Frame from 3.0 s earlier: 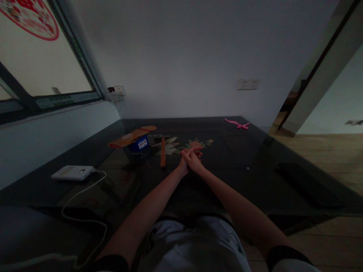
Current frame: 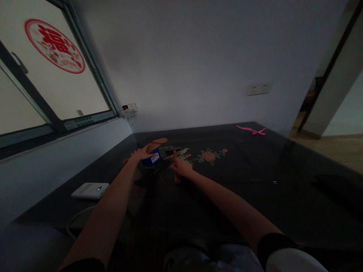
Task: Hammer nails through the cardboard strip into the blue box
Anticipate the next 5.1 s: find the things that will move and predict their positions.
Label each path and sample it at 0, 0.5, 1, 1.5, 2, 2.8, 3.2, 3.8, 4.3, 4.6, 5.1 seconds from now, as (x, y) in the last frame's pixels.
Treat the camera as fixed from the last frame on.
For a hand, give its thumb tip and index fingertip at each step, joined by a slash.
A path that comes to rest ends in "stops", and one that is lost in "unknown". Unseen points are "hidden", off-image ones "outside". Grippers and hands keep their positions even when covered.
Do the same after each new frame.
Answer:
wooden-handled hammer: (176, 163) (181, 163) (219, 165) (250, 171) (251, 173) (250, 173) (251, 173) (249, 174) stops
blue plastic box: hidden (153, 159) (166, 157) (201, 167) (204, 171) stops
brown cardboard strip: hidden (148, 149) (162, 147) (202, 153) (202, 157) stops
bunch of loose nails: (157, 172) (157, 172) (157, 172) hidden hidden hidden hidden hidden (205, 198) (205, 195) (205, 195)
right hand: (171, 167)/(174, 163) (180, 168)/(178, 164) (221, 173)/(216, 168) (249, 178)/(243, 172) (249, 181)/(243, 173) (248, 180)/(243, 173) (248, 180)/(243, 174) (246, 180)/(242, 173) stops

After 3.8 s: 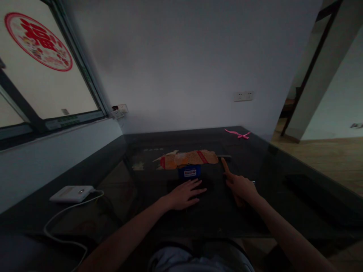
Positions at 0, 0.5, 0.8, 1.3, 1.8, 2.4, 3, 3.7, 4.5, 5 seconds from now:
thin metal nail: hidden hidden hidden hidden (178, 194) (177, 160) (180, 153) stops
left hand: (199, 201)/(207, 190) (193, 184)/(197, 183) (184, 187)/(188, 186) (177, 198)/(176, 198) (175, 193)/(176, 194) (176, 158)/(175, 155) (179, 152)/(181, 148) (179, 153)/(181, 150) (179, 155)/(180, 155) (181, 155)/(182, 155)
right hand: (227, 180)/(225, 174) (227, 180)/(225, 174) (227, 180)/(225, 174) (225, 180)/(225, 174) (226, 180)/(225, 174) (224, 181)/(225, 174) (224, 181)/(225, 175) (225, 181)/(225, 174) (235, 180)/(229, 166) (237, 181)/(232, 166)

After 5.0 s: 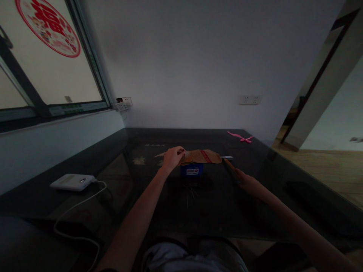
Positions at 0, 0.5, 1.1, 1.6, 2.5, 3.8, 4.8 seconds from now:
wooden-handled hammer: (235, 173) (236, 174) (234, 169) (235, 147) (206, 164) (207, 160) (205, 160)
right hand: (239, 184)/(234, 168) (240, 185)/(233, 169) (236, 179)/(234, 165) (234, 161)/(232, 144) (206, 175)/(201, 158) stops

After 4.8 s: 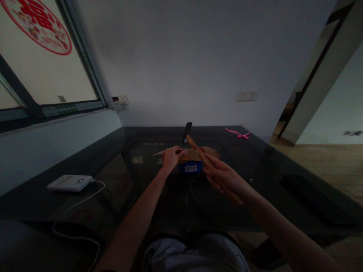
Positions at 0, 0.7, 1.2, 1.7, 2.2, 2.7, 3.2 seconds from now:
wooden-handled hammer: (204, 157) (216, 158) (225, 158) (222, 160) stops
thin metal nail: hidden hidden (187, 199) (185, 199) (182, 184) (188, 183) (184, 144)
left hand: (184, 152)/(184, 151) (183, 151)/(184, 148) (188, 183)/(192, 184) (187, 196)/(183, 195) (176, 191)/(178, 193) (183, 184)/(187, 185) (186, 145)/(185, 144)
right hand: (204, 171)/(200, 155) (217, 170)/(215, 162) (227, 167)/(223, 161) (223, 169)/(223, 167) (221, 170)/(219, 165) stops

